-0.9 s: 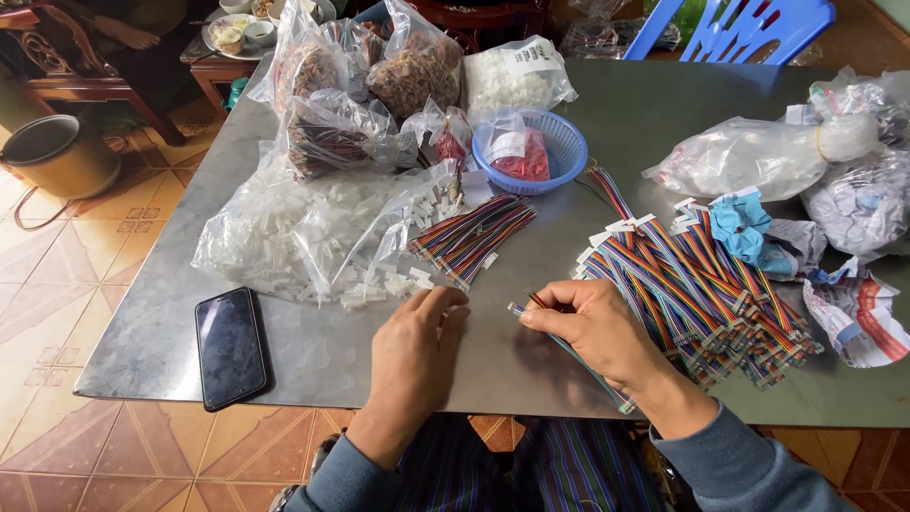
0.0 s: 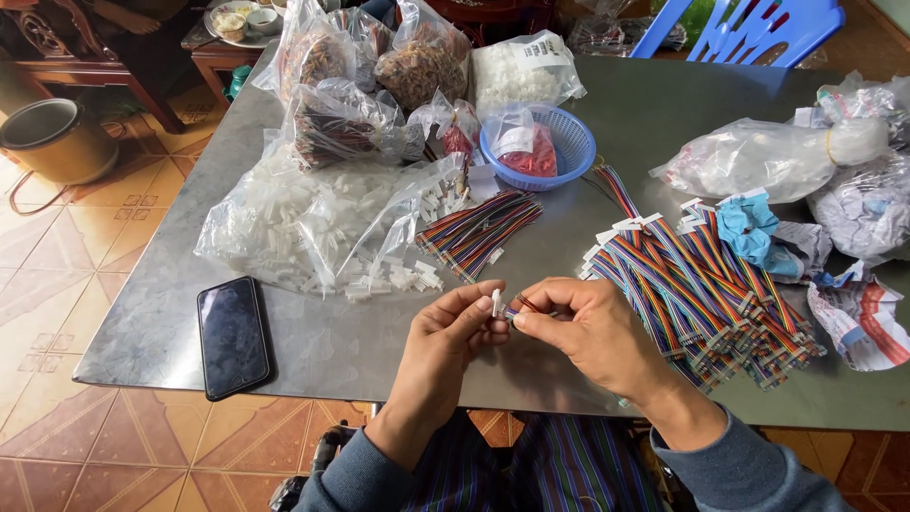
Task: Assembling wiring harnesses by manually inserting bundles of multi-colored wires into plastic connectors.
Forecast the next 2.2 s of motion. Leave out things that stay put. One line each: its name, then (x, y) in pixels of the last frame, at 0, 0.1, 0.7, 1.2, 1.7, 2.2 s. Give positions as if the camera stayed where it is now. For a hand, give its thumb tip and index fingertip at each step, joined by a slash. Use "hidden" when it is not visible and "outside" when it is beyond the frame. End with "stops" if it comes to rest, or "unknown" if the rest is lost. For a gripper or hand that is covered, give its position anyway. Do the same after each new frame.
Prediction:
small white plastic connector: (496, 302) (497, 303) (505, 310) stops
left hand: (491, 300)/(503, 286) (490, 299)/(505, 283) (499, 308)/(511, 293) (500, 326)/(513, 306) (501, 325)/(508, 299) (499, 320)/(515, 305)
right hand: (515, 318)/(513, 329) (513, 319)/(516, 335) (519, 322)/(534, 342) (517, 327)/(535, 346) (516, 330)/(524, 344) (517, 329)/(512, 339)

